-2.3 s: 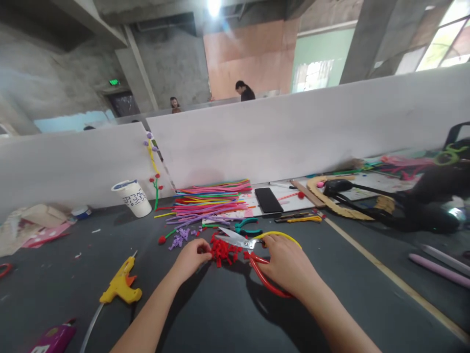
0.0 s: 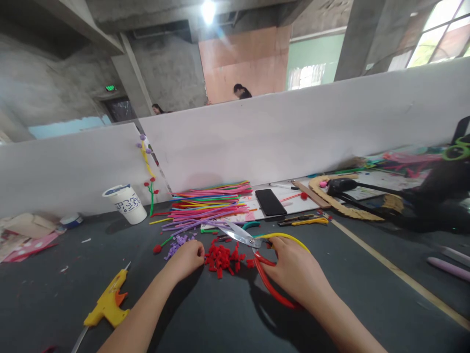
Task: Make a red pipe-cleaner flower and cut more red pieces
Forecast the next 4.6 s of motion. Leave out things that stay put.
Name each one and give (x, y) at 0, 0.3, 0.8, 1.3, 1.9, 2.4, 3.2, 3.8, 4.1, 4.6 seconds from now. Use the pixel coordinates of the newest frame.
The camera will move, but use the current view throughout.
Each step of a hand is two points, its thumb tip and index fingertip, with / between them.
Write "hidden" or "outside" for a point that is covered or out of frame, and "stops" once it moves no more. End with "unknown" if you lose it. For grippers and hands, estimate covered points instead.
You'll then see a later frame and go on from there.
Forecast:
scissors with red and yellow handles: (256, 245) (262, 240) (269, 235) (247, 240) (236, 241) (232, 244) (248, 244) (249, 242) (249, 238) (242, 250)
red pipe-cleaner flower with green stem: (160, 247) (160, 247) (160, 247) (160, 247) (160, 247) (160, 247) (160, 247) (164, 237) (166, 232) (216, 270)
left hand: (205, 254)/(204, 248) (191, 234)/(189, 228) (230, 230)/(228, 225) (209, 236)/(219, 234) (210, 238)/(219, 238) (214, 246)/(213, 240) (201, 271)/(208, 275) (171, 232)/(167, 226) (173, 232)/(175, 232) (216, 270)/(219, 267)
right hand: (263, 256)/(268, 251) (266, 249)/(274, 248) (278, 243)/(276, 238) (256, 249)/(252, 246) (244, 251)/(241, 248) (238, 254)/(235, 251) (260, 256)/(256, 250) (254, 252)/(260, 247) (256, 250)/(259, 247) (237, 285)/(239, 268)

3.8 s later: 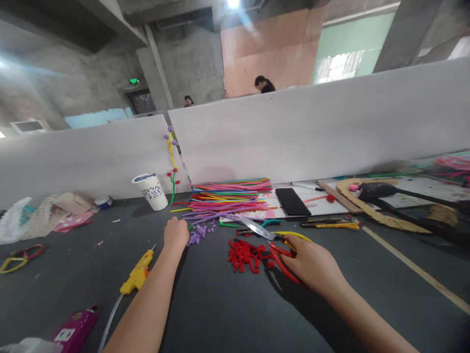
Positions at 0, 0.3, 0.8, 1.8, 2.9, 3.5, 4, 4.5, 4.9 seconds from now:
scissors with red and yellow handles: (271, 238) (272, 234) (271, 244) (288, 234) (278, 235) (271, 239) (277, 233) (275, 234) (261, 259)
red pipe-cleaner flower with green stem: (186, 225) (189, 220) (240, 260) (246, 257) (183, 226) (190, 230) stops
small red pipe-cleaner piece: hidden hidden hidden hidden hidden hidden hidden (229, 257) (251, 283)
left hand: (193, 220)/(189, 215) (197, 221)/(198, 221) (241, 261)/(246, 258) (251, 264)/(249, 259) (184, 230)/(181, 226) (232, 261)/(236, 263) (234, 268)/(237, 267) (233, 253)/(233, 253) (255, 284)/(248, 272)
right hand: (278, 248)/(282, 244) (279, 246)/(282, 244) (268, 276)/(267, 261) (274, 251)/(279, 245) (273, 248)/(275, 246) (280, 252)/(280, 247) (283, 246)/(281, 240) (278, 253)/(284, 253) (255, 285)/(257, 273)

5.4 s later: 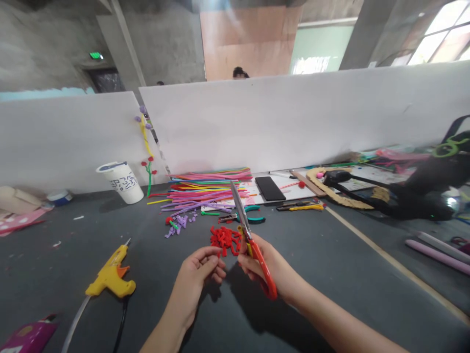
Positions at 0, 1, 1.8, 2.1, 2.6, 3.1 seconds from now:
scissors with red and yellow handles: (248, 238) (233, 228) (246, 264) (250, 269) (249, 279) (253, 286)
small red pipe-cleaner piece: (219, 256) (218, 245) (221, 265) (219, 276) (193, 260) (201, 262)
left hand: (223, 258)/(223, 253) (218, 248)/(215, 247) (226, 274)/(220, 268) (223, 280)/(219, 280) (196, 261)/(193, 262) (207, 270)/(201, 266)
right hand: (237, 258)/(246, 255) (235, 247)/(237, 243) (238, 291)/(252, 290) (244, 293)/(257, 291) (244, 299)/(260, 302) (253, 310)/(264, 305)

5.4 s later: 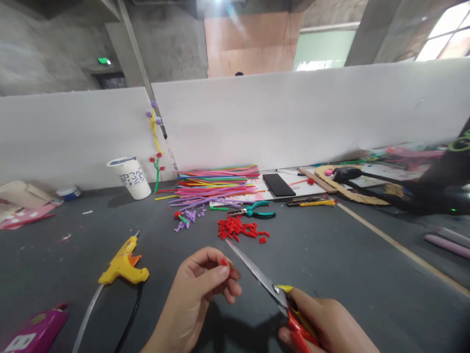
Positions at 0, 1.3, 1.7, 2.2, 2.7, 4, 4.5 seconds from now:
scissors with red and yellow handles: (281, 298) (277, 281) (277, 273) (273, 280) (272, 293) stops
small red pipe-cleaner piece: (224, 263) (277, 314) (247, 271) (228, 244) stops
left hand: (232, 267)/(227, 269) (278, 318)/(277, 319) (253, 277)/(246, 277) (233, 250)/(232, 250) (233, 251)/(232, 254) (232, 250)/(229, 255) (230, 249)/(229, 252)
right hand: (277, 327)/(298, 335) (291, 326)/(290, 322) (275, 305)/(292, 306) (271, 309)/(287, 309) (267, 324)/(287, 325) (264, 324)/(286, 331) (264, 327)/(286, 333)

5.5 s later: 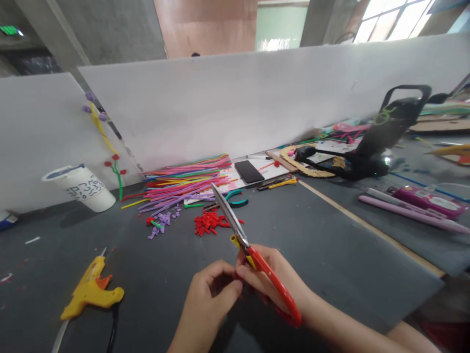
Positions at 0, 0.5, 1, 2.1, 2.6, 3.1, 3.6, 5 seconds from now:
scissors with red and yellow handles: (245, 245) (246, 235) (242, 246) (238, 279) (238, 279) (238, 280) (244, 241) (239, 261)
small red pipe-cleaner piece: (224, 267) (239, 275) (238, 275) (192, 248) (192, 247) (192, 249) (227, 260) (204, 251)
left hand: (241, 282)/(246, 289) (241, 278)/(242, 284) (242, 278)/(241, 281) (196, 254)/(194, 259) (194, 254)/(195, 262) (194, 253)/(195, 260) (230, 265)/(227, 271) (205, 255)/(204, 257)
right hand: (236, 271)/(241, 275) (237, 262)/(237, 268) (241, 275)/(247, 278) (233, 308)/(252, 302) (235, 305)/(251, 300) (233, 306)/(251, 305) (236, 267)/(240, 269) (237, 294)/(253, 281)

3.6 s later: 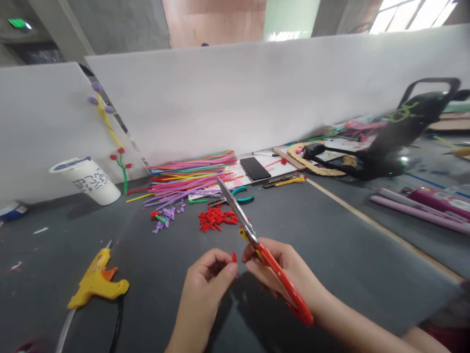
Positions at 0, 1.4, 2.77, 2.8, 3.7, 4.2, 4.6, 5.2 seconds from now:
scissors with red and yellow handles: (253, 238) (246, 259) (247, 235) (246, 231) (245, 233) (246, 231) (245, 239) (245, 271)
small red pipe-cleaner piece: (234, 257) (211, 247) (227, 256) (230, 256) (243, 268) (236, 259) (243, 270) (205, 248)
left hand: (238, 263)/(235, 269) (212, 251)/(211, 253) (229, 259)/(227, 264) (232, 260)/(231, 267) (246, 271)/(248, 277) (240, 264)/(238, 270) (245, 273)/(245, 277) (206, 256)/(207, 256)
right hand: (244, 265)/(248, 267) (244, 292)/(261, 279) (244, 268)/(249, 267) (243, 264)/(245, 262) (240, 263)/(244, 264) (240, 258)/(249, 263) (243, 267)/(252, 268) (237, 310)/(256, 291)

